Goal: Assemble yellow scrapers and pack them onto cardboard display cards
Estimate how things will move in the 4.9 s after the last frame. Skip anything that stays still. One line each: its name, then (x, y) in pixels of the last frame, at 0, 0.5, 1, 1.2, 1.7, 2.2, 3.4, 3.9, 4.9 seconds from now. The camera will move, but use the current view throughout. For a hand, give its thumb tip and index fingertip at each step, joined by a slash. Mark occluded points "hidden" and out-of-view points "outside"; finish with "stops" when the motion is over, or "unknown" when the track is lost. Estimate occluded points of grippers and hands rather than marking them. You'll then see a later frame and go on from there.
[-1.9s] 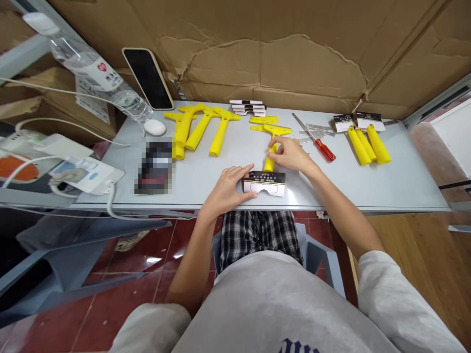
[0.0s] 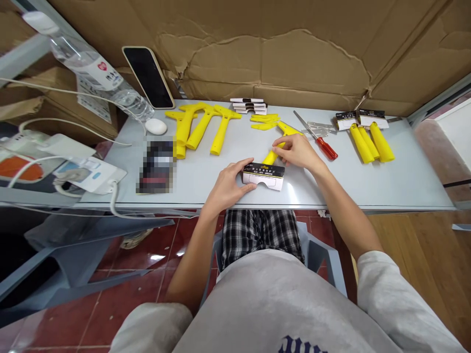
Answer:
yellow assembled scraper: (278, 148) (278, 148) (276, 150) (277, 150) (274, 147) (272, 148) (272, 161) (276, 178) (275, 178)
black and white display card: (263, 176) (265, 176) (266, 174) (267, 173) (270, 168) (272, 168) (274, 169) (277, 165) (271, 157)
left hand: (255, 185)/(253, 159) (255, 186)/(253, 160) (252, 172)/(253, 157) (252, 169)/(253, 159) (256, 164)/(258, 156) (257, 165)/(259, 157) (264, 178)/(275, 170) (267, 178)/(276, 170) (262, 169)/(271, 161)
right hand: (273, 149)/(272, 150) (274, 149)/(273, 149) (275, 150)/(275, 155) (282, 147)/(278, 146) (282, 134)/(276, 127) (277, 137)/(274, 125) (281, 139)/(273, 134) (284, 143)/(275, 144) (279, 205)/(278, 190)

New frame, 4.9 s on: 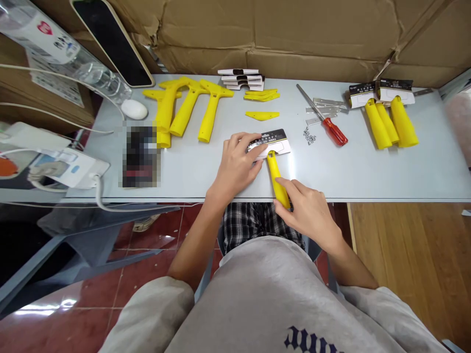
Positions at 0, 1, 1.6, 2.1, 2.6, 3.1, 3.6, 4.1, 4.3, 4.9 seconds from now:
yellow assembled scraper: (274, 169) (274, 153) (275, 156) (275, 156) (275, 156) (275, 156) (275, 156) (274, 156) (271, 156) (288, 171)
black and white display card: (269, 144) (271, 130) (270, 131) (270, 131) (270, 131) (270, 131) (270, 131) (269, 131) (270, 132) (279, 150)
left hand: (258, 158)/(269, 148) (261, 148)/(269, 127) (258, 169)/(252, 144) stops
right hand: (277, 199)/(277, 182) (272, 181)/(278, 164) (286, 171)/(288, 149) (285, 171)/(288, 147) (286, 171)/(288, 148) (286, 171)/(288, 148) (287, 170)/(288, 149) (266, 146)/(274, 139) (264, 145)/(274, 138) (288, 169)/(284, 157)

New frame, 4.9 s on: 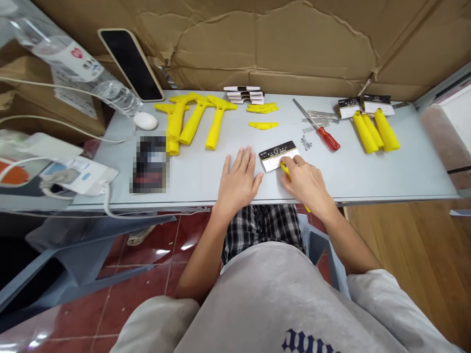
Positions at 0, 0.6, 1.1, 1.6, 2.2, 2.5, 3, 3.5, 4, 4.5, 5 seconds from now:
yellow assembled scraper: (288, 175) (360, 186) (356, 122) (352, 125) (364, 121) (359, 121) (357, 123) (359, 123) (361, 125) (370, 126) (370, 126)
black and white display card: (279, 156) (352, 165) (350, 100) (343, 107) (357, 103) (351, 106) (347, 108) (349, 107) (353, 109) stops
right hand: (288, 173)/(284, 162) (356, 187)/(352, 173) (352, 117)/(350, 108) (345, 119)/(347, 112) (358, 114)/(361, 109) (356, 118)/(354, 111) (351, 119)/(353, 110) (353, 121)/(355, 112) (354, 125)/(357, 114) (332, 134)/(331, 123) (271, 169)/(270, 144)

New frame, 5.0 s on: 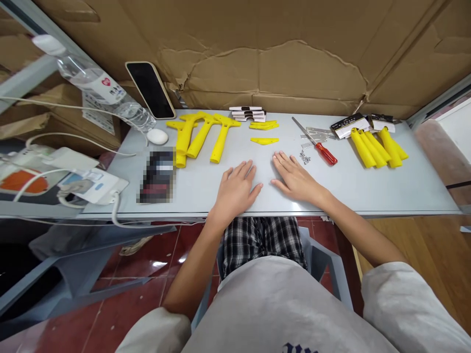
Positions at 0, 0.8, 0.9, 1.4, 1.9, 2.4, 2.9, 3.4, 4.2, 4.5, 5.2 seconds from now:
yellow scraper handle: (222, 138) (235, 162) (242, 168) (269, 173) stops
thin metal blade: hidden hidden hidden hidden hidden hidden hidden (320, 135) (329, 113) (270, 131) (265, 148)
left hand: (259, 183)/(257, 169) (241, 179)/(243, 172) (248, 185)/(249, 179) (275, 193)/(277, 187) (250, 155)/(250, 150) (243, 144)/(246, 144) (244, 146)/(247, 147) (245, 148)/(248, 150) (246, 145)/(250, 144) (251, 144)/(247, 123) (257, 149)/(256, 143)
right hand: (271, 181)/(271, 158) (270, 183)/(269, 161) (270, 183)/(269, 161) (330, 144)/(323, 144) (328, 141)/(323, 134) (327, 139)/(325, 139) (328, 141)/(325, 139) (338, 140)/(336, 141) (343, 122)/(341, 118) (280, 134)/(286, 139) (275, 145)/(277, 149)

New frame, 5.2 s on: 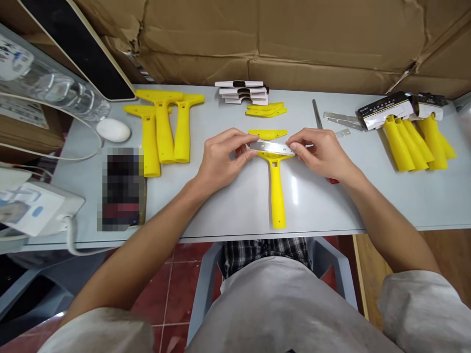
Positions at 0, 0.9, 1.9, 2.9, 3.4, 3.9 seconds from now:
thin metal blade: (271, 148) (271, 147) (271, 160) (269, 146) (272, 149) (273, 150)
left hand: (260, 151)/(259, 140) (260, 152)/(259, 142) (271, 156)/(273, 140) (256, 152)/(259, 143) (263, 153)/(261, 150) (258, 153)/(263, 150)
right hand: (286, 147)/(286, 147) (286, 148)/(288, 143) (268, 175)/(276, 174) (291, 152)/(288, 152) (294, 153)/(288, 154) (292, 156)/(287, 156)

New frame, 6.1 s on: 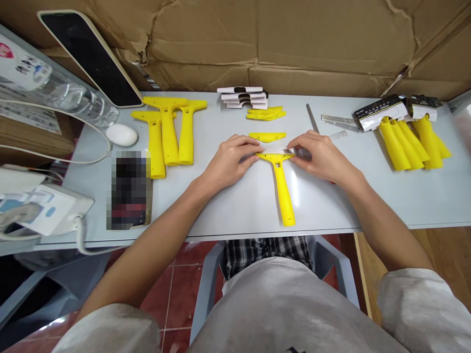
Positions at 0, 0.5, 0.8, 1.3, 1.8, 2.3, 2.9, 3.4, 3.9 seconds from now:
right hand: (293, 157)/(287, 151) (291, 156)/(284, 153) (292, 156)/(285, 154) (292, 155)/(287, 155) (291, 157)/(284, 154) (291, 155)/(282, 151) (295, 145)/(288, 144) (296, 147)/(287, 150) (290, 155)/(281, 156)

